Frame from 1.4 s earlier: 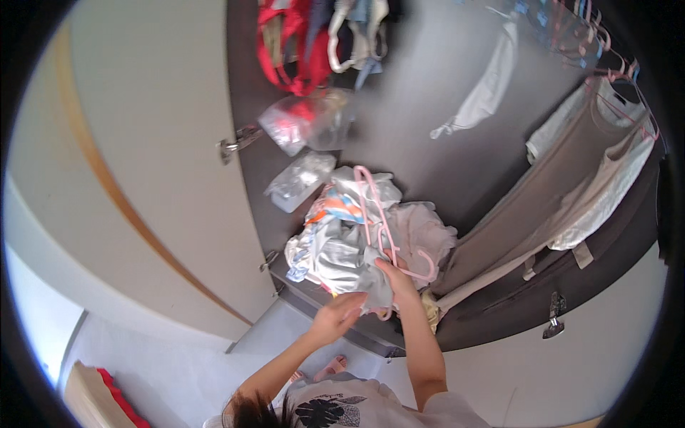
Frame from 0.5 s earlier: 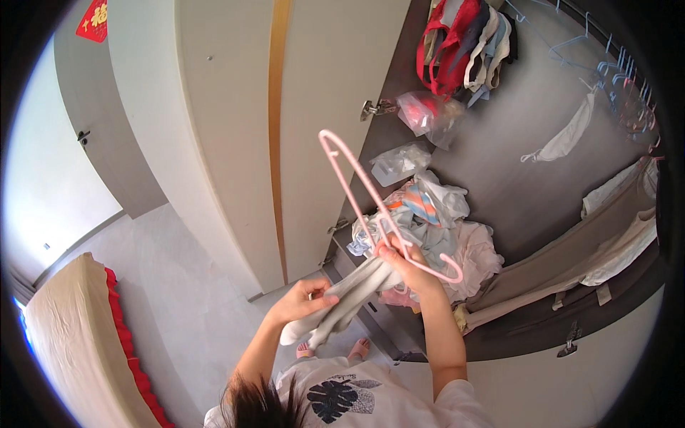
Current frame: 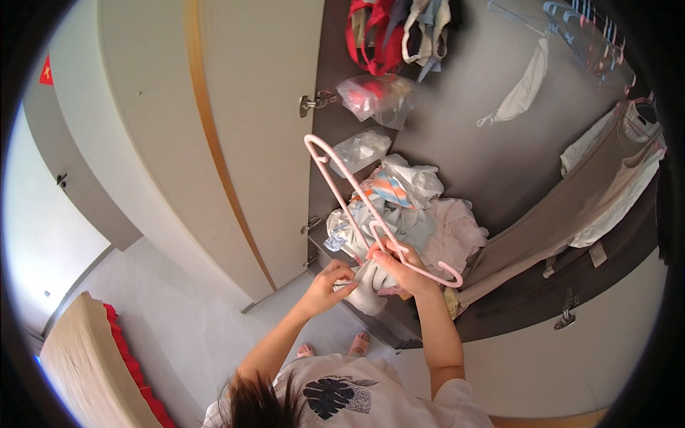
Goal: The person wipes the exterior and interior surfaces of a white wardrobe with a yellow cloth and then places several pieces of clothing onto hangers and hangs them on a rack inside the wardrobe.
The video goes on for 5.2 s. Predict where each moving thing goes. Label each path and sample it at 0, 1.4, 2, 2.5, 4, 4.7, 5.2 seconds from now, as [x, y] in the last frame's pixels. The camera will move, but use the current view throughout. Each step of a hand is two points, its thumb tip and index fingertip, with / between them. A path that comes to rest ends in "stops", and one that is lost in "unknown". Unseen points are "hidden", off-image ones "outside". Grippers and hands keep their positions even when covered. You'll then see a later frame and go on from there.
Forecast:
light grey T-shirt: [369, 287] [278, 265] [341, 209] [391, 191] [415, 239] [546, 266] [606, 159]
pink plastic hanger: [369, 219] [367, 272] [373, 250] [420, 210] [456, 172] [585, 184] hidden
left hand: [355, 286]/[352, 283] [312, 227]/[307, 220] [326, 254]/[326, 241] [350, 297]/[352, 292] [336, 138]/[342, 139] [489, 226]/[499, 221] [575, 197]/[581, 189]
right hand: [374, 256]/[370, 257] [385, 295]/[379, 294] [373, 249]/[358, 251] [428, 198]/[427, 182] [481, 176]/[482, 194] [594, 174]/[596, 194] unknown

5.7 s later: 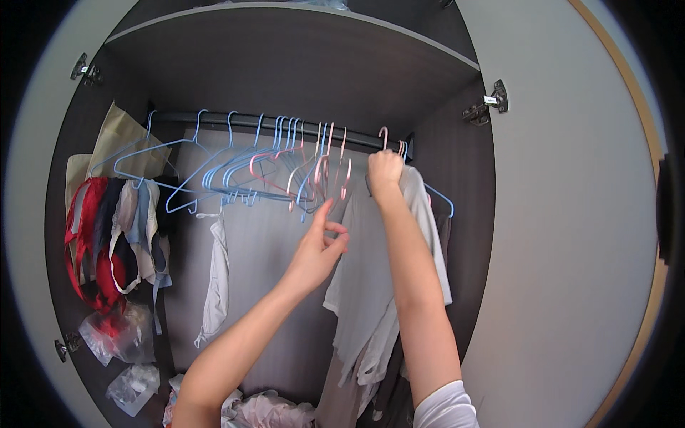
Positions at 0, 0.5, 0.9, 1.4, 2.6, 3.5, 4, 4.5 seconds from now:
thin pale pink wire hanger: [345, 177] [361, 179] [358, 172] [320, 347] outside [216, 422] hidden hidden
pale pink blouse: [273, 412] [273, 412] [273, 412] [273, 412] [275, 427] outside hidden hidden
left hand: [346, 239]/[332, 204] [359, 238]/[352, 202] [328, 270]/[322, 238] [239, 379]/[243, 359] outside unknown
right hand: [378, 162]/[379, 164] [340, 157]/[340, 170] [350, 157]/[348, 160] [326, 311]/[321, 315] outside [238, 427]/[229, 426] unknown

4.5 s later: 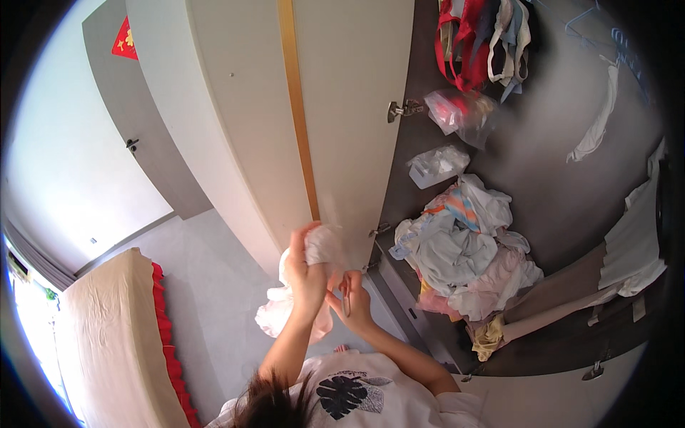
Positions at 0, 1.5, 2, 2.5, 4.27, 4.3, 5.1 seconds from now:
thin pale pink wire hanger: [345, 289] [367, 282] [399, 252] [408, 245] [498, 148] [500, 144] [547, 185]
pale pink blouse: [300, 289] [299, 265] [348, 222] [376, 224] [435, 225] [437, 225] [476, 262]
left hand: [313, 255]/[314, 226] [349, 262]/[341, 261] [341, 272]/[344, 263] [379, 286]/[389, 271] [345, 263]/[345, 261] [351, 266]/[352, 265] [375, 266]/[379, 265]
right hand: [331, 288]/[346, 280] [371, 279]/[368, 275] [407, 248]/[396, 250] [424, 235]/[422, 257] [514, 146]/[505, 159] [515, 142]/[506, 155] [552, 179]/[552, 187]

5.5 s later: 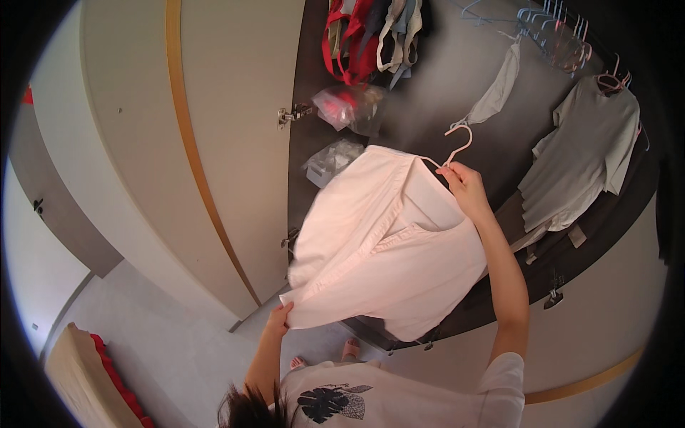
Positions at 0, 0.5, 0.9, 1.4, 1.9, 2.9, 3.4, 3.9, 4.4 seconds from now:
thin pale pink wire hanger: [437, 171] [406, 199] [429, 202] [395, 219] [379, 217] [595, 125] [607, 68] [597, 72] [599, 67]
pale pink blouse: [385, 246] [388, 253] [379, 252] [358, 271] [386, 280] [550, 202] [574, 144] [566, 148] [562, 147]
left hand: [292, 301]/[292, 299] [292, 242]/[280, 225] [262, 265]/[260, 260] [275, 241]/[270, 227] [351, 210]/[344, 212] [557, 228]/[566, 203] [574, 173]/[575, 148] [546, 162]/[549, 151] [541, 162]/[541, 154]
right hand: [446, 167]/[442, 173] [425, 193]/[418, 198] [450, 198]/[444, 203] [417, 220]/[410, 222] [467, 254]/[463, 248] [612, 169]/[608, 182] [620, 88]/[619, 95] [602, 82]/[603, 87] [578, 43]/[580, 54]

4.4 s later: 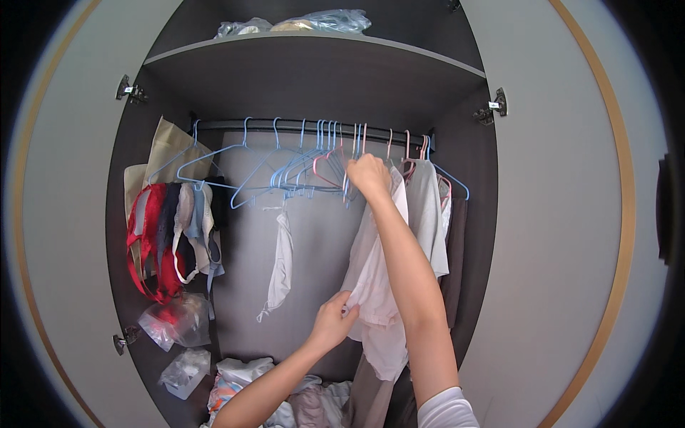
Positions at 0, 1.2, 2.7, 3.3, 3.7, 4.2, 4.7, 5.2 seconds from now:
pale pink blouse: [377, 273] [365, 302] stops
pink plastic hanger: [361, 166] [318, 372] [299, 426] outside outside outside outside outside
light grey elastic-waist shorts: [241, 424] [241, 424] outside outside hidden outside hidden outside
left hand: [357, 306]/[354, 297] [296, 401]/[298, 394] outside outside outside outside outside outside
right hand: [353, 160]/[361, 169] [327, 422]/[319, 421] [291, 427]/[295, 426] outside outside outside outside outside

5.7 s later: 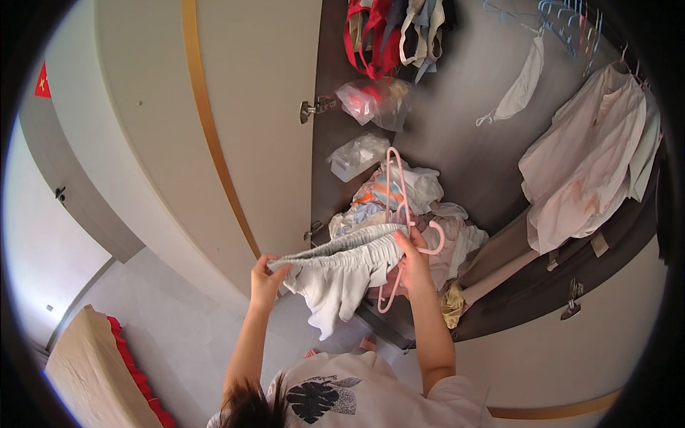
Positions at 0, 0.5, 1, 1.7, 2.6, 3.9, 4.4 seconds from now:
pink plastic hanger: [402, 227] [394, 212] [369, 201] [383, 198] [475, 244] hidden hidden
light grey elastic-waist shorts: [337, 276] [330, 266] [313, 265] [349, 261] [402, 258] [505, 172] [508, 161]
blue wire hanger: hidden hidden hidden hidden hidden [600, 59] [595, 44]
left hand: [287, 265]/[281, 263] [281, 219]/[269, 214] [265, 216]/[253, 210] [347, 234]/[341, 215] [389, 212]/[404, 197] [515, 109]/[521, 95] [508, 108]/[517, 95]
right hand: [396, 233]/[395, 228] [398, 252]/[397, 235] [386, 235]/[390, 226] [378, 221]/[382, 205] [473, 245]/[472, 247] [607, 59]/[602, 61] [593, 38]/[592, 39]

